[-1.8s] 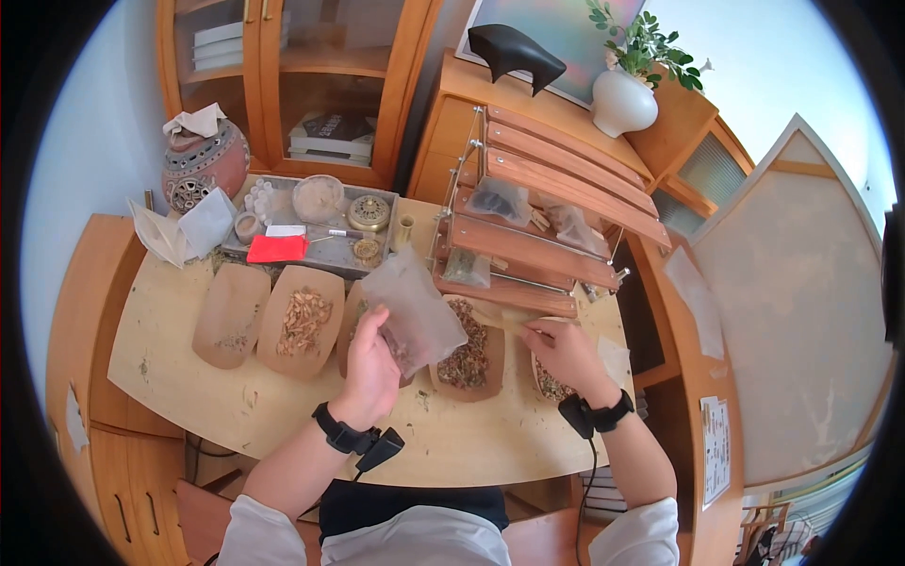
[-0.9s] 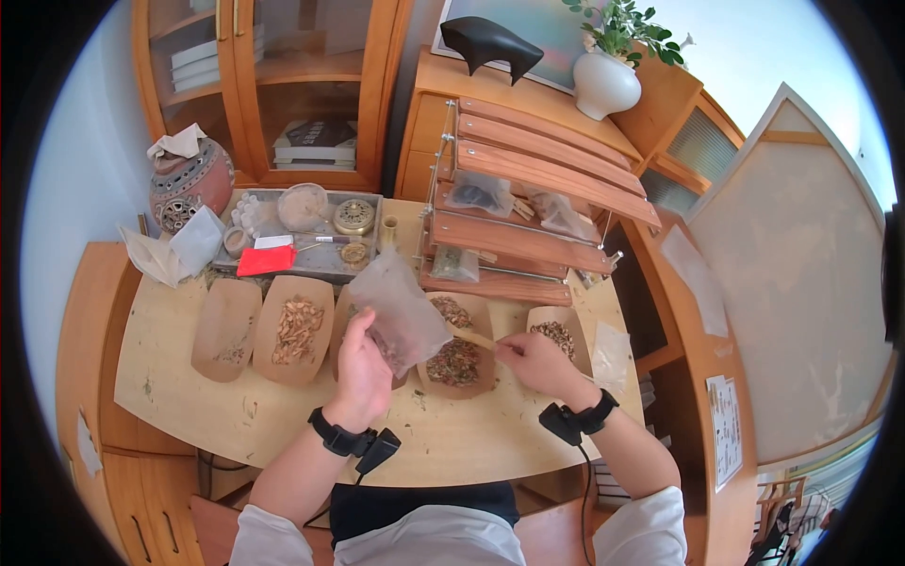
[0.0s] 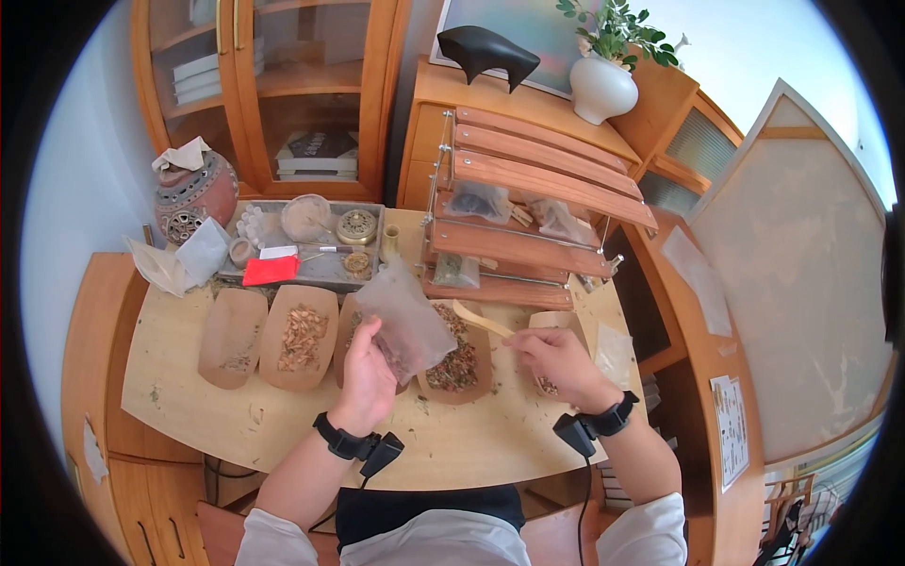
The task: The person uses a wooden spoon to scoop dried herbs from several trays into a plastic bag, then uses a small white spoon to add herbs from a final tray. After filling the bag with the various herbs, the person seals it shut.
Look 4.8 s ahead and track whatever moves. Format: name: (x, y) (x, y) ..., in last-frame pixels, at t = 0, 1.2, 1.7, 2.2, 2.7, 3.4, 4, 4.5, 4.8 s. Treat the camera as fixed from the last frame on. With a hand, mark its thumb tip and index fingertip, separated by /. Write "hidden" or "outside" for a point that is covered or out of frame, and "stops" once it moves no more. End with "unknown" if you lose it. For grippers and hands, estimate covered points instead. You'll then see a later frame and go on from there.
wooden tong-like scoop: (486, 324) (461, 335) (482, 328) (466, 342) (479, 331) (468, 324) (487, 350) (467, 346) (472, 341)
right hand: (518, 343)/(504, 348) (481, 346)/(482, 343) (508, 330)/(504, 329) (487, 353)/(489, 350) (508, 343)/(506, 340) (507, 337)/(500, 332) (513, 356)/(516, 361) (485, 355)/(487, 351) (497, 352)/(489, 353)

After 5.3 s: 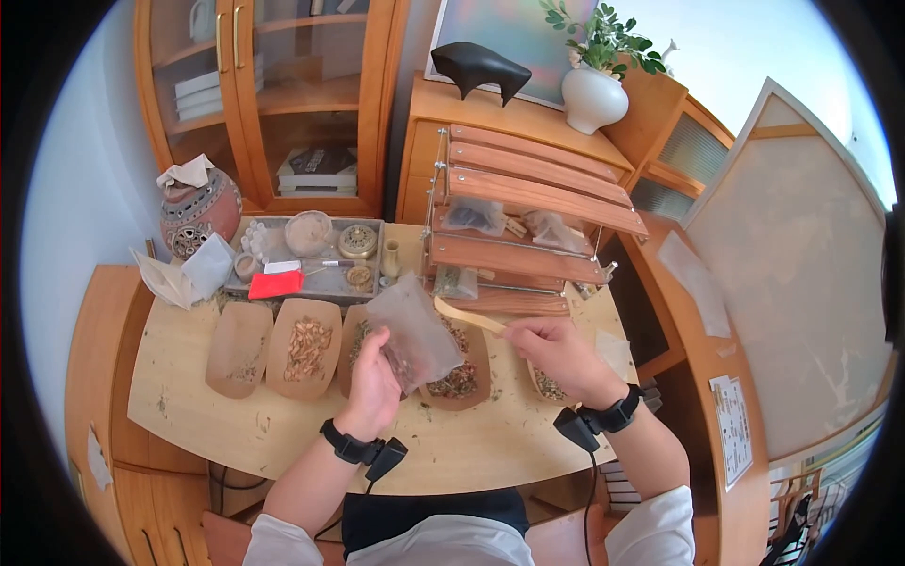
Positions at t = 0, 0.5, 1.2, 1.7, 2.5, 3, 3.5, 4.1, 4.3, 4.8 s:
translucent plastic bag of herbs: (413, 333) (403, 329) (395, 326) (394, 325) (398, 329) (415, 335) (400, 340) (401, 371) (405, 377) (389, 332)
wooden tong-like scoop: (474, 318) (490, 323) (491, 345) (468, 352) (481, 321) (464, 327) (485, 363) (483, 361) (496, 364) (500, 377)
left hand: (386, 328)/(403, 320) (373, 325)/(394, 316) (368, 325)/(388, 316) (369, 325)/(388, 313) (372, 326)/(391, 316) (387, 328)/(406, 318) (371, 328)/(399, 321) (370, 364)/(390, 348) (376, 376)/(399, 355) (366, 335)/(384, 317)
right hand: (512, 333)/(500, 335) (523, 337)/(523, 333) (514, 346)/(515, 347) (486, 358)/(485, 360) (516, 337)/(503, 346) (500, 341)/(496, 339) (497, 387)/(506, 380) (493, 395)/(503, 393) (499, 400)/(508, 399) (522, 401)/(522, 400)

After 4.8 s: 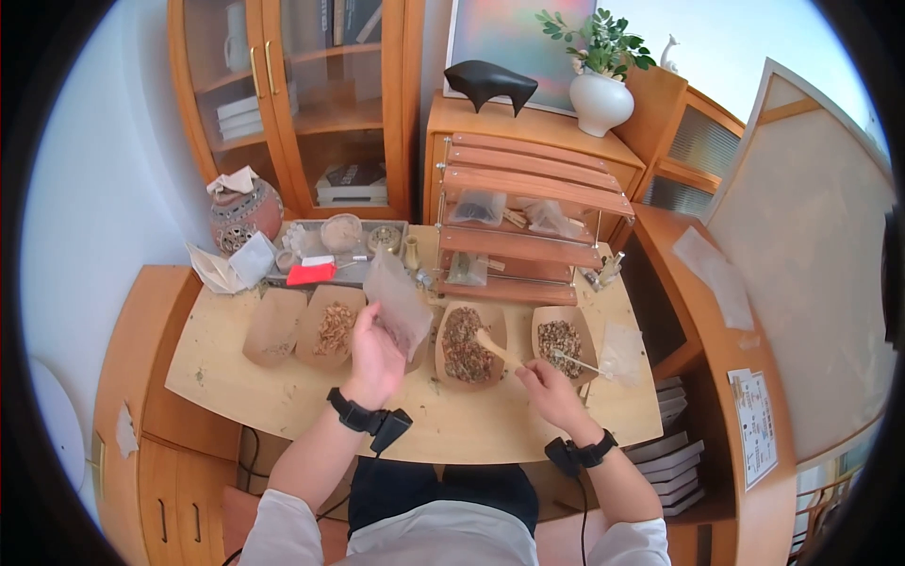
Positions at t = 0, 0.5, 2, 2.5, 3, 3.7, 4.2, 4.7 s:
translucent plastic bag of herbs: (397, 303) (398, 290) (406, 304) (413, 306) (427, 310) (433, 315) (412, 305) (409, 307)
wooden tong-like scoop: (501, 352) (482, 347) (488, 332) (481, 335) (491, 307) (467, 311) (509, 346) (479, 337)
left hand: (377, 303)/(395, 291) (378, 288)/(397, 279) (383, 299)/(403, 292) (391, 300)/(411, 295) (402, 305)/(420, 301) (412, 312)/(424, 306) (391, 303)/(409, 296) (388, 301)/(408, 297)
right hand: (520, 375)/(522, 376) (507, 361)/(506, 352) (510, 339)/(516, 343) (499, 344)/(501, 346) (514, 321)/(511, 327) (495, 325)/(503, 321) (529, 349)/(534, 355) (492, 342)/(499, 349)

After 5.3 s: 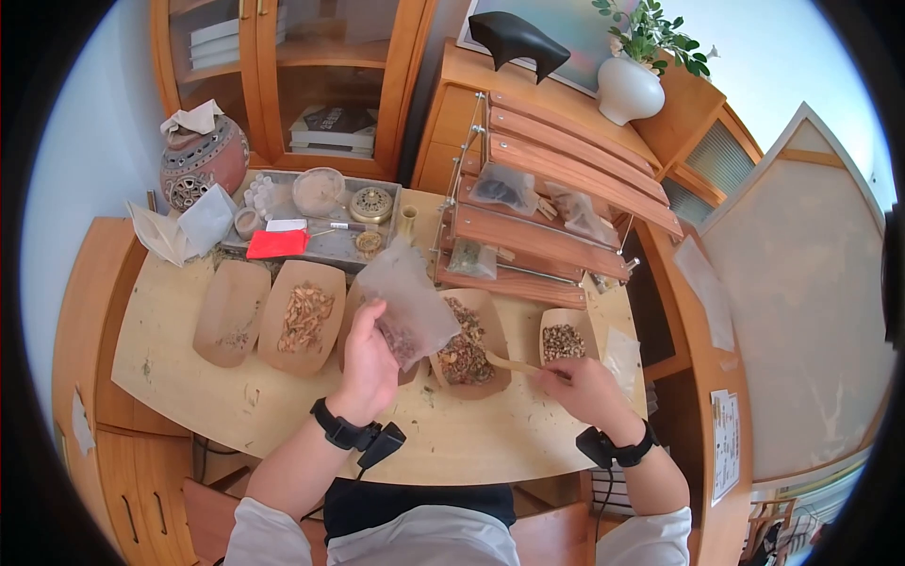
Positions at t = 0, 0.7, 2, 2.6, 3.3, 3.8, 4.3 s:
translucent plastic bag of herbs: (407, 303) (406, 304) (430, 316) (408, 305) (409, 305) (408, 306) (432, 319)
wooden tong-like scoop: (516, 366) (476, 353) (502, 321) (486, 337) (479, 346) (491, 330) (486, 310)
left hand: (381, 301)/(398, 289) (381, 301)/(403, 290) (401, 308)/(421, 298) (383, 300)/(402, 290) (385, 301)/(406, 290) (383, 300)/(403, 290) (404, 310)/(421, 299)
right hand: (541, 376)/(545, 377) (493, 366)/(497, 362) (537, 342)/(538, 335) (515, 340)/(515, 337) (497, 356)/(499, 358) (521, 347)/(511, 349) (518, 331)/(513, 331)

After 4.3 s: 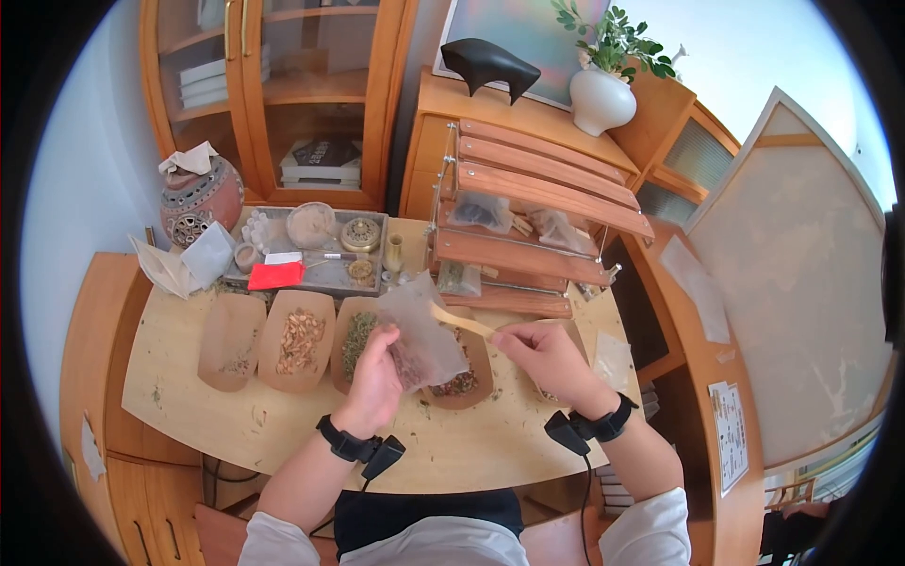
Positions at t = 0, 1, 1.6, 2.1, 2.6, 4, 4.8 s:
translucent plastic bag of herbs: (420, 335) (434, 406) (447, 461) (398, 449) (397, 445) (396, 337) (413, 339)
wooden tong-like scoop: (468, 324) (509, 391) (490, 436) (500, 368) (487, 361) (512, 340) (487, 352)
left hand: (394, 329)/(410, 318) (403, 414)/(424, 397) (414, 457)/(451, 439) (372, 456)/(396, 431) (370, 450)/(392, 427) (366, 337)/(396, 319) (382, 330)/(408, 320)
right hand: (498, 341)/(495, 342) (493, 431)/(493, 427) (486, 472)/(485, 463) (504, 399)/(517, 392) (488, 392)/(486, 380) (533, 354)/(535, 349) (508, 365)/(514, 363)

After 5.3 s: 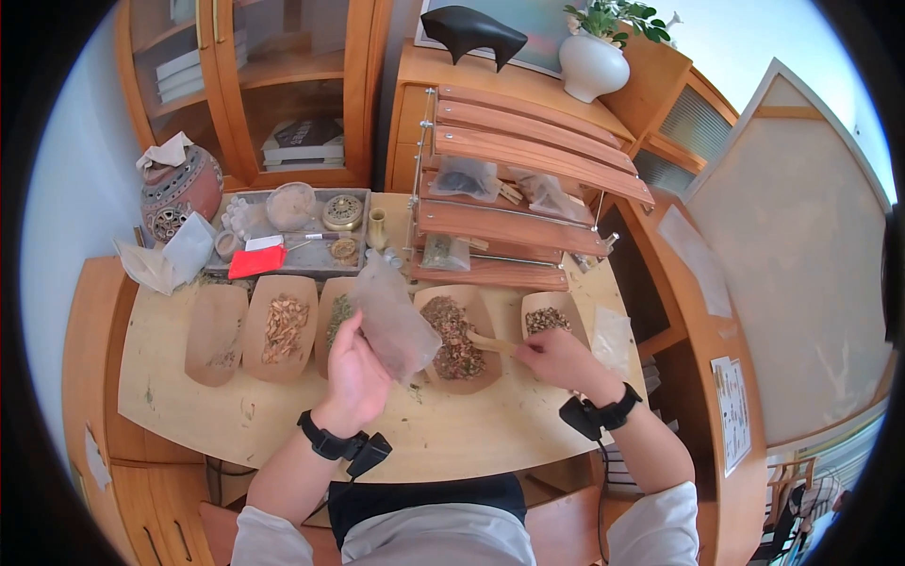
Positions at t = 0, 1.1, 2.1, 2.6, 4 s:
translucent plastic bag of herbs: hidden (394, 315) (383, 309) (380, 308) (372, 305)
wooden tong-like scoop: (495, 345) (482, 314) (490, 350) (459, 348) (477, 322)
right hand: (520, 351)/(527, 357) (511, 332)/(504, 340) (519, 358)/(521, 358) (483, 354)/(490, 358) (505, 334)/(509, 338)

